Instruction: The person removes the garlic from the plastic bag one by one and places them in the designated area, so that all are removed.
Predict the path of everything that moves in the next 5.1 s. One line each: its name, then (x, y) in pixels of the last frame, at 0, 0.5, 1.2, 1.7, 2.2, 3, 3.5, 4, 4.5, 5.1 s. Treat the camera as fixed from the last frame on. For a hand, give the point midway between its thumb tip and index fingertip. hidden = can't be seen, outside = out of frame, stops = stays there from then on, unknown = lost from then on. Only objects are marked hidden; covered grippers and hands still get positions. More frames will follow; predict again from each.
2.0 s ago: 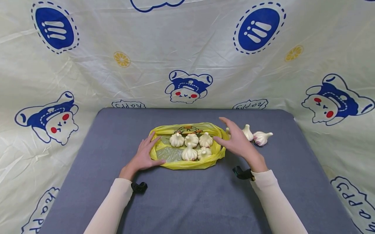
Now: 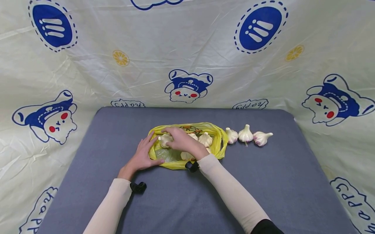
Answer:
white garlic bulb: (166, 140) (163, 141) (161, 144) (161, 145) (162, 143) (170, 139) (185, 136) (209, 131) (232, 135) (262, 135)
right hand: (170, 137) (170, 138) (170, 139) (168, 141) (170, 140) (179, 137) (194, 134) (220, 131) (242, 135) (271, 135)

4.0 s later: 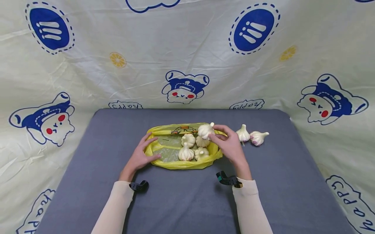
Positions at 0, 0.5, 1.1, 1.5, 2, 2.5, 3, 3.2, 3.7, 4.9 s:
white garlic bulb: (206, 131) (228, 134) (257, 134) (273, 133) (280, 137) (274, 141) (271, 140) stops
right hand: (216, 131) (239, 134) (267, 134) (282, 134) (288, 139) (282, 141) (280, 139) (281, 140) (279, 139) (285, 135)

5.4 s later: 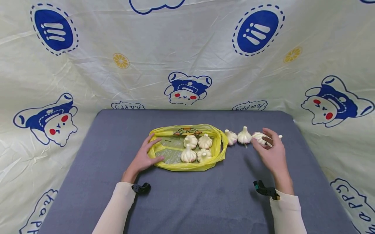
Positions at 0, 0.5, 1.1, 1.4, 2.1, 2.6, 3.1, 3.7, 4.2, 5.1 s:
white garlic bulb: (188, 155) (188, 155) (188, 155) (188, 155) (183, 156) (182, 156) (181, 156) (181, 155) (190, 147) (231, 145)
right hand: (262, 133) (230, 138) (203, 147) (196, 151) (185, 155) (185, 154) (186, 154) (187, 152) (197, 144) (239, 143)

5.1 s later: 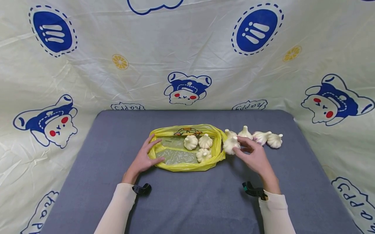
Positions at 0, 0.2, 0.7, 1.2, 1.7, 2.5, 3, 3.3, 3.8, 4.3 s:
white garlic bulb: (231, 145) (235, 147) (234, 151) (232, 152) stops
right hand: (240, 143) (243, 145) (242, 148) (240, 149) (239, 148) (239, 147) (240, 143) (237, 138) (224, 132) (208, 133)

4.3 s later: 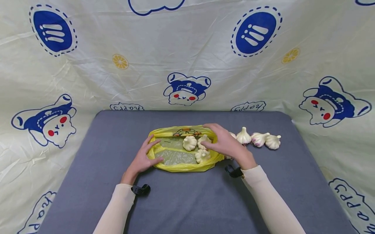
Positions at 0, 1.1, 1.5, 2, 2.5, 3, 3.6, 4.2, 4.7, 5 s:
white garlic bulb: (189, 143) (189, 143) (188, 143) (189, 143) (190, 146) (189, 143) (195, 138) (205, 141) (218, 144) (227, 147)
right hand: (208, 134) (193, 136) (192, 138) (193, 140) (194, 141) (194, 138) (203, 133) (215, 135) (228, 140) (237, 143)

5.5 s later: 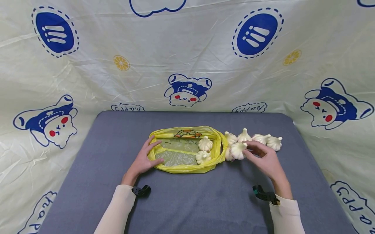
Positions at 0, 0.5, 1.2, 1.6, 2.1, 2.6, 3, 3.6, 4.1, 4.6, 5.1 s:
white garlic bulb: (238, 151) (245, 152) (248, 155) (249, 155) (245, 155) stops
right hand: (249, 147) (256, 148) (257, 151) (257, 150) (253, 150) (253, 149) (255, 144) (246, 137) (231, 134) (215, 135) (207, 137)

